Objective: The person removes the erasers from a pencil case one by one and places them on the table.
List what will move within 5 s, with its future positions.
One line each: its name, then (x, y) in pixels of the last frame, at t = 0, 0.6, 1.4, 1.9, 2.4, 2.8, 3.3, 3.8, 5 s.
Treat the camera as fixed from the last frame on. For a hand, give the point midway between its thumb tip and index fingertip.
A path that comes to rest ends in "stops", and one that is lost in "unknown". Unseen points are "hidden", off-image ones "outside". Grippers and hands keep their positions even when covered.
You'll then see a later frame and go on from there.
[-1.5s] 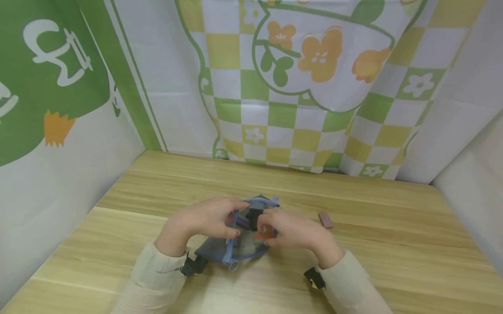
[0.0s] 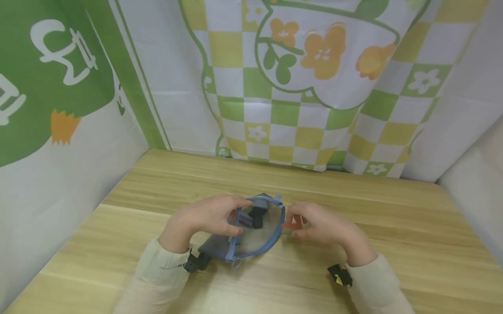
orange and green eraser: (292, 228) (304, 220) (321, 213) (330, 212) (337, 211) (341, 213) stops
right hand: (284, 228) (297, 221) (313, 215) (320, 214) (328, 212) (331, 212) (333, 213) (332, 214) (330, 210)

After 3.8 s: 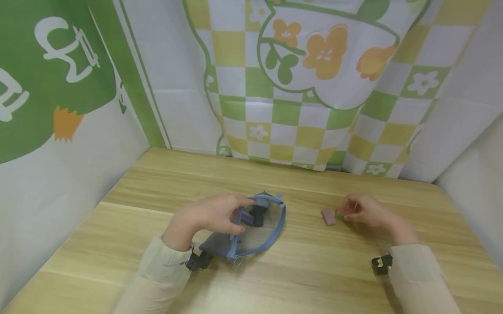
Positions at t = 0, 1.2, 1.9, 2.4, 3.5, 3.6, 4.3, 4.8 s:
left hand: (243, 213) (242, 212) (239, 209) (240, 209) (237, 207) stops
right hand: (332, 213) (330, 209) (310, 205) (296, 208) (261, 219) (259, 219) (244, 224) (236, 223)

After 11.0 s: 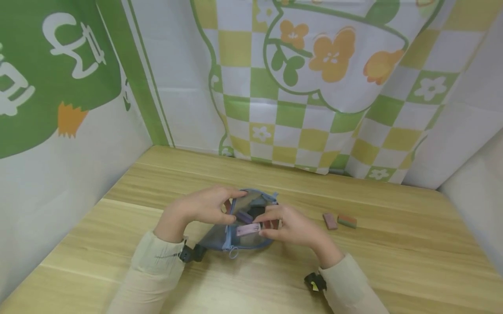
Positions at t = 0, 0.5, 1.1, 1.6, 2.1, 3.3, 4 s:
light pink eraser with printed sleeve: (248, 229) (252, 230) (258, 230) (265, 227) (272, 224) (296, 219) (308, 220)
right hand: (249, 227) (253, 228) (260, 228) (267, 227) (274, 224) (296, 219) (308, 222)

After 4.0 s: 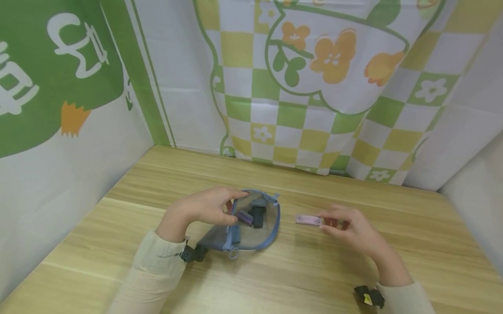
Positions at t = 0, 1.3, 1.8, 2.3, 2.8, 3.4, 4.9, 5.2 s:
light pink eraser with printed sleeve: (309, 221) (340, 221) (348, 224) (352, 228) (351, 232) (352, 237) stops
right hand: (309, 222) (338, 223) (345, 225) (351, 228) (351, 230) (350, 238) (350, 225) (342, 221)

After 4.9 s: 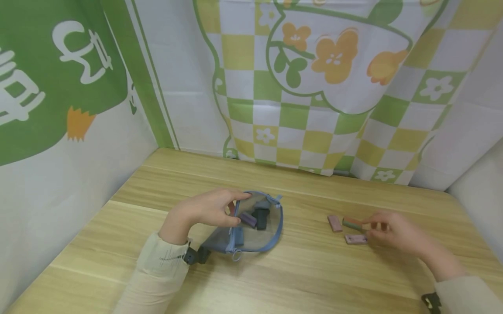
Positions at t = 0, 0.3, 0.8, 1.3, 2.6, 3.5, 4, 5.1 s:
right hand: (355, 226) (346, 223) (333, 214) (318, 213) (278, 218) (257, 223) (247, 226) (233, 233)

